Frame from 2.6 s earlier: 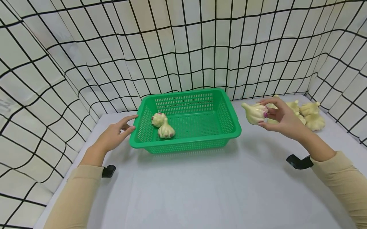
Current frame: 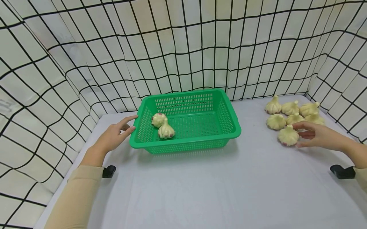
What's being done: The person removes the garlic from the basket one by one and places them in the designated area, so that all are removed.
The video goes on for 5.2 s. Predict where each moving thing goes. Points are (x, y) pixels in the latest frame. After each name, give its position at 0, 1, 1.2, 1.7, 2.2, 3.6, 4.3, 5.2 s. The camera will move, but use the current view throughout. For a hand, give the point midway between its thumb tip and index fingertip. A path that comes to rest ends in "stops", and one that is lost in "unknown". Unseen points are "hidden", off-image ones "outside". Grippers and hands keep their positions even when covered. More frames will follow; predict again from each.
right hand: (285, 135) (280, 115) (272, 110) (240, 102) (213, 98) (164, 115) (160, 123) (157, 130)

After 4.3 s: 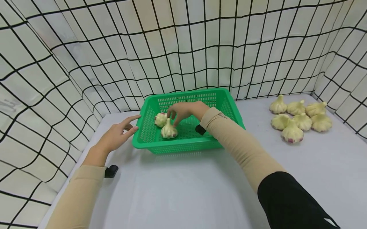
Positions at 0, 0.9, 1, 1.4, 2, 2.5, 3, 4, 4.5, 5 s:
cream garlic bulb: (169, 130) (166, 132) (166, 132) (168, 132) (173, 123) (182, 115) (190, 112) (220, 110) (238, 112) (262, 115)
right hand: (163, 123) (160, 130) (160, 131) (161, 131) (167, 123) (174, 116) (184, 112) (213, 111) (230, 112) (254, 116)

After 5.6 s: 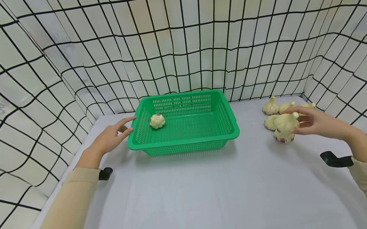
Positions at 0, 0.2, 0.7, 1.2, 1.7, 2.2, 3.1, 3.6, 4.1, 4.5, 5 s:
cream garlic bulb: (286, 123) (295, 124) (309, 129) (312, 137) (304, 140) (303, 139) (306, 140) stops
right hand: (278, 123) (287, 124) (300, 129) (300, 137) (295, 138) (295, 137) (301, 132) (301, 125) (284, 113) (257, 107) (226, 99)

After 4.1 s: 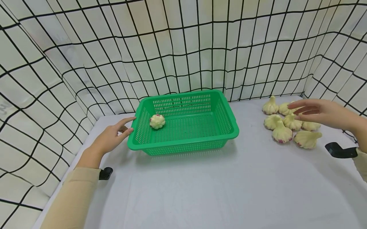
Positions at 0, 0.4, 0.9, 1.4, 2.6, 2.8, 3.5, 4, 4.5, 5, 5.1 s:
cream garlic bulb: (157, 122) (157, 122) (157, 122) (157, 122) (157, 122) (157, 122) (157, 121) (162, 122) (168, 123) stops
right hand: (283, 113) (256, 107) (225, 99) (197, 98) (155, 116) (153, 118) (151, 121) (153, 123) (159, 123) stops

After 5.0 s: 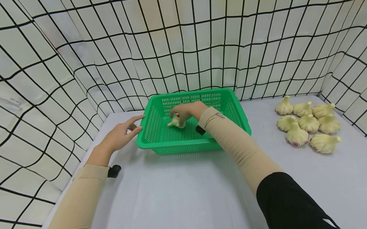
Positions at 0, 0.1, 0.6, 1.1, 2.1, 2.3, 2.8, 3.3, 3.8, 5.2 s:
cream garlic bulb: (178, 122) (179, 120) (183, 115) (189, 111) (209, 105) (214, 105) (228, 105) (246, 105) (269, 104) hidden
right hand: (168, 122) (169, 121) (175, 117) (181, 113) (201, 108) (206, 108) (220, 108) (238, 106) (258, 105) unknown

